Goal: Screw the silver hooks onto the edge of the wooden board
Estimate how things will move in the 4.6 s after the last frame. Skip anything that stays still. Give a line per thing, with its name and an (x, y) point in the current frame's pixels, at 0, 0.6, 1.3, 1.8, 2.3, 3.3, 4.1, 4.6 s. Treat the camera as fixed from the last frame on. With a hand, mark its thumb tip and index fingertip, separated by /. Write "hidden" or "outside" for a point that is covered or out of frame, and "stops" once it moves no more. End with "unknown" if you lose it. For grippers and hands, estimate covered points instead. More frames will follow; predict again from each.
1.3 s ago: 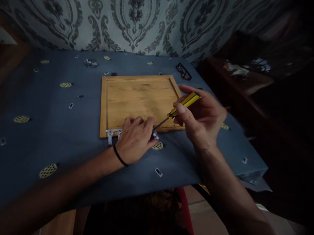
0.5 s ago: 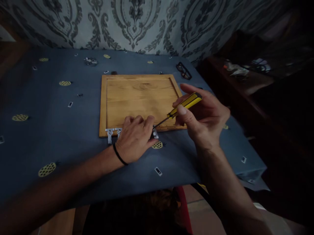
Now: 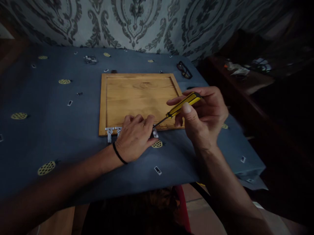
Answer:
right hand: (181, 104)/(186, 95) (168, 113)/(184, 101) (170, 108)/(176, 99) (180, 104)/(185, 85) (178, 105)/(184, 87) (178, 110)/(188, 90) (176, 110)/(191, 86) (171, 112)/(191, 91)

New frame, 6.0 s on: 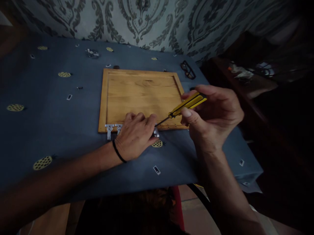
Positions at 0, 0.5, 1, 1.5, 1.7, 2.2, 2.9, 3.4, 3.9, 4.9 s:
right hand: (176, 112)/(202, 89) (181, 109)/(199, 86) (179, 110)/(199, 86) (178, 110)/(200, 86) (183, 108)/(200, 85) (181, 109)/(203, 81) (183, 104)/(204, 84) (173, 109)/(193, 87) (178, 109)/(200, 86) (184, 106)/(208, 86)

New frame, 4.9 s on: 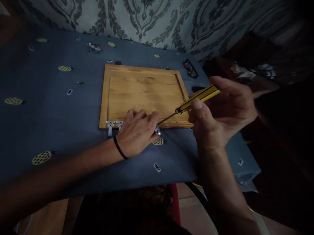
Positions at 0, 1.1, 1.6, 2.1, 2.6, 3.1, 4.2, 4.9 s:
right hand: (189, 103)/(216, 82) (187, 102)/(215, 82) (182, 106)/(207, 81) (183, 105)/(209, 82) (193, 100)/(214, 79) (199, 97)/(220, 77) (179, 110)/(210, 85) (179, 109)/(208, 86)

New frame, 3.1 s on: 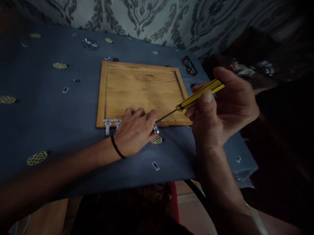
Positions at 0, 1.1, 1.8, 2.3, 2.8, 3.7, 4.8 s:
yellow and black screwdriver: (191, 101) (187, 104) (184, 102) (185, 102) (185, 102) (185, 102) (183, 98)
right hand: (198, 93)/(220, 72) (177, 107)/(209, 81) (177, 106)/(208, 82) (179, 105)/(213, 75) (176, 105)/(208, 80) (178, 107)/(204, 79) (172, 104)/(203, 68)

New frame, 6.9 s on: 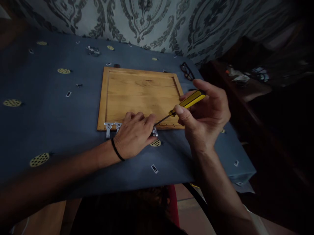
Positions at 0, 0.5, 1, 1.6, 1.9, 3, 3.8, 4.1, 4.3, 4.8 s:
yellow and black screwdriver: (181, 106) (179, 105) (177, 107) (178, 107) (178, 107) (181, 107) (181, 104) (177, 105) (175, 105) (168, 100)
right hand: (171, 109)/(193, 83) (175, 107)/(200, 81) (172, 110)/(183, 90) (165, 114)/(186, 99) (179, 106)/(183, 99) (171, 109)/(182, 102) (172, 107)/(195, 95) (174, 107)/(176, 97) (166, 109)/(179, 97) (160, 106)/(167, 96)

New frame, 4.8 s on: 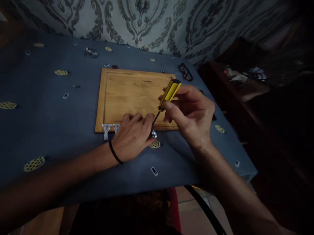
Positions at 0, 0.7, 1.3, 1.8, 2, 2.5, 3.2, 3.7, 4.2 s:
yellow and black screwdriver: (166, 101) (171, 99) (173, 103) (181, 104) (181, 104) (178, 104) (178, 106) (190, 105) (182, 108)
right hand: (159, 106)/(166, 96) (163, 108)/(170, 97) (158, 115)/(170, 95) (169, 106)/(182, 105) (171, 106)/(184, 104) (165, 108)/(180, 105) (173, 110)/(177, 96) (188, 100)/(191, 100) (178, 105)/(182, 105)

